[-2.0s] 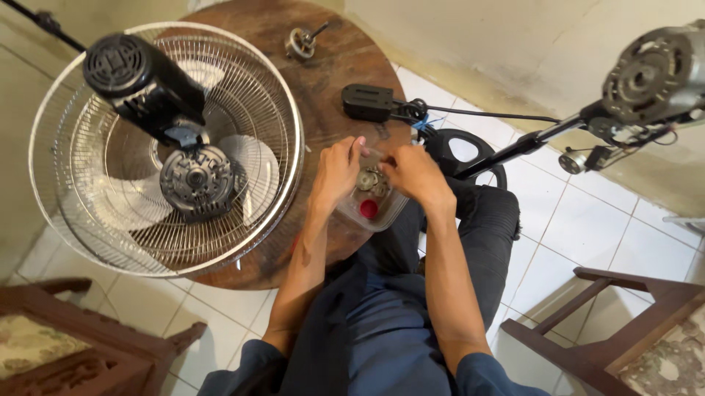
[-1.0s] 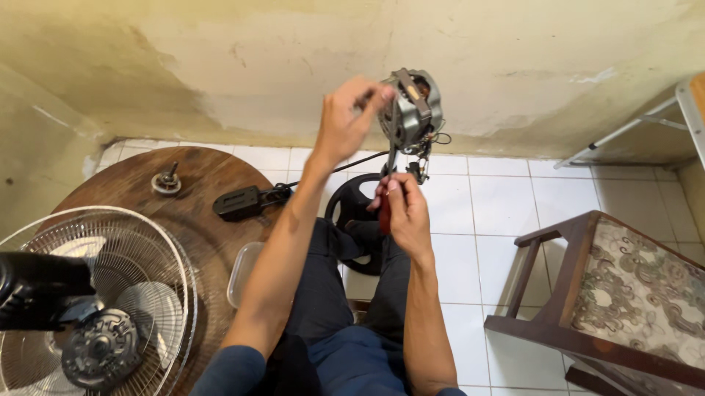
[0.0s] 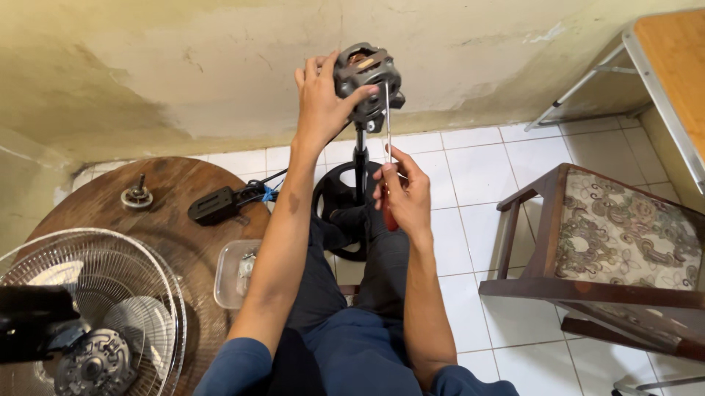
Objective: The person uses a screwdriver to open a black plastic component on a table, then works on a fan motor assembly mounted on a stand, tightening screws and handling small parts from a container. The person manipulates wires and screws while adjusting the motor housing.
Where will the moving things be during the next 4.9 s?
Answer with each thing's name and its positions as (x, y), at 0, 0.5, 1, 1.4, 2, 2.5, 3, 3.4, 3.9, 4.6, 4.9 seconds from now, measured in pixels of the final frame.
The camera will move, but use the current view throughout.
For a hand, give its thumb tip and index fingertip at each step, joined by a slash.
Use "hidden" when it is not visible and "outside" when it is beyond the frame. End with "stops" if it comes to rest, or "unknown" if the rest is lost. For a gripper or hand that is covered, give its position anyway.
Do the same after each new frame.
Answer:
red-handled screwdriver: (389, 163) (391, 180) (389, 173) (391, 175) (388, 175) (391, 168) (405, 161) (410, 155) (420, 146) (430, 143) (431, 143)
left hand: (373, 92)/(335, 53) (343, 114)/(335, 95) (345, 119)/(339, 105) (344, 120)/(340, 105) (345, 119)/(341, 103) (344, 117)/(340, 103) (344, 121)/(338, 106) (347, 121)/(339, 107) (339, 115)/(343, 112) (346, 118)/(349, 116) (347, 119)/(351, 118)
right hand: (384, 166)/(384, 147) (387, 181)/(383, 173) (388, 168)/(376, 164) (387, 169)/(376, 166) (383, 169)/(373, 167) (390, 168)/(385, 158) (393, 149)/(395, 155) (387, 138)/(396, 146) (392, 135)/(395, 133) (395, 131)/(397, 130) (390, 133)/(391, 127)

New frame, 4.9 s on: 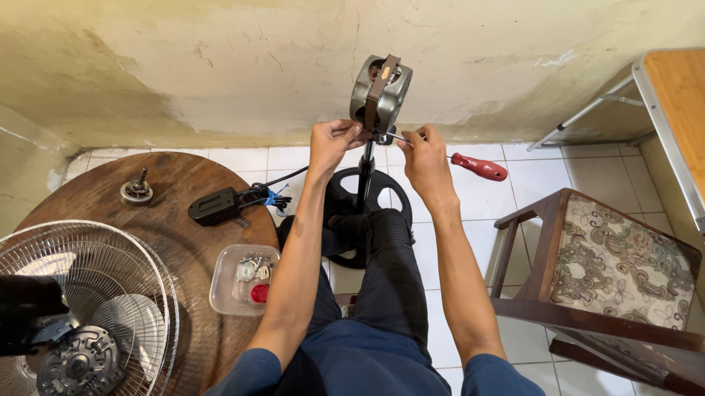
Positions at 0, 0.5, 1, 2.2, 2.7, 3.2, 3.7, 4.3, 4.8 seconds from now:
red-handled screwdriver: (443, 155) (438, 156) hidden (388, 169) stops
right hand: (403, 142)/(403, 136) (402, 142)/(400, 134) (401, 148)/(403, 147) (378, 132)/(378, 135) stops

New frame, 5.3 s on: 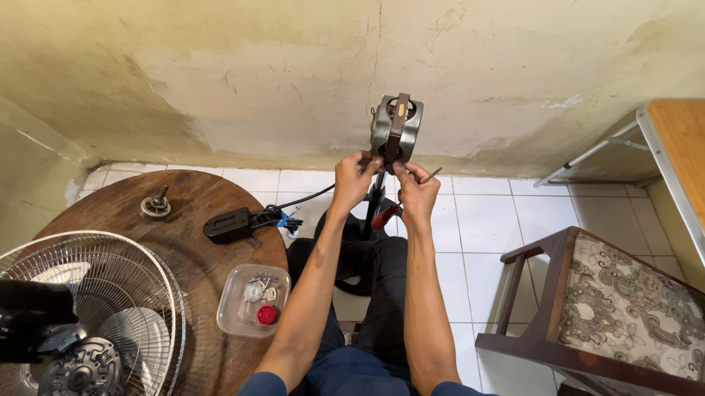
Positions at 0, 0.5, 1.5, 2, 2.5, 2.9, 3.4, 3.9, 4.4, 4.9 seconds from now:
red-handled screwdriver: (407, 197) (405, 197) (409, 202) (385, 209) (362, 225) (357, 255) (364, 275) (366, 278) (355, 288) (335, 287)
long silver bolt: hidden hidden (387, 169) (362, 170) (336, 186) (334, 215) (337, 245) (340, 250) (327, 258) (299, 276)
left hand: (378, 161)/(379, 159) (376, 159)/(378, 159) (371, 156)/(373, 155) (345, 172)/(349, 171) (324, 186)/(328, 183) (323, 217)/(325, 207) (329, 254)/(329, 239) (332, 257)/(327, 241) (318, 258)/(319, 247) (294, 289)/(293, 266)
right hand: (396, 165)/(397, 167) (395, 164)/(396, 166) (407, 165)/(406, 164) (372, 173)/(372, 173) (343, 189)/(344, 187) (342, 218)/(342, 218) (348, 245)/(346, 247) (348, 250)/(346, 253) (335, 260)/(334, 263) (312, 273)/(312, 275)

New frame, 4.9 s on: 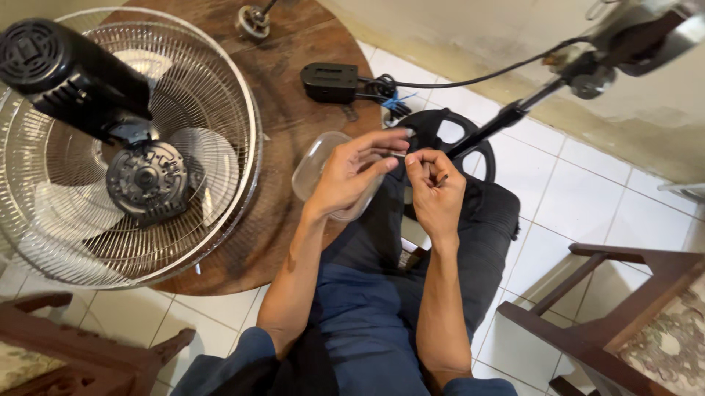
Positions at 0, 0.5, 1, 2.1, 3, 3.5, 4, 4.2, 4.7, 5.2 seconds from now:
red-handled screwdriver: (430, 185) hidden hidden (624, 160) (557, 173) (547, 166) (538, 159) (535, 159) (524, 148) (529, 127)
gray metal fan motor: (652, 27) (652, 27) (652, 27) (670, 32) (651, 35) (672, 33) stops
left hand: (392, 164)/(400, 138) (329, 156)/(331, 144) (399, 163)/(394, 118) (636, 67)/outside (589, 11)/outside (567, 86)/(556, 60) (538, 146)/(539, 123) (541, 150)/(546, 124) (528, 165)/(532, 121) (512, 143)/(515, 131)
right hand: (411, 158)/(409, 161) (361, 156)/(370, 146) (394, 155)/(395, 139) (644, 138)/(635, 126) (572, 153)/(554, 145) (561, 142)/(545, 142) (560, 129)/(542, 131) (557, 129)/(540, 130) (541, 121)/(529, 118) (632, 75)/(700, 59)

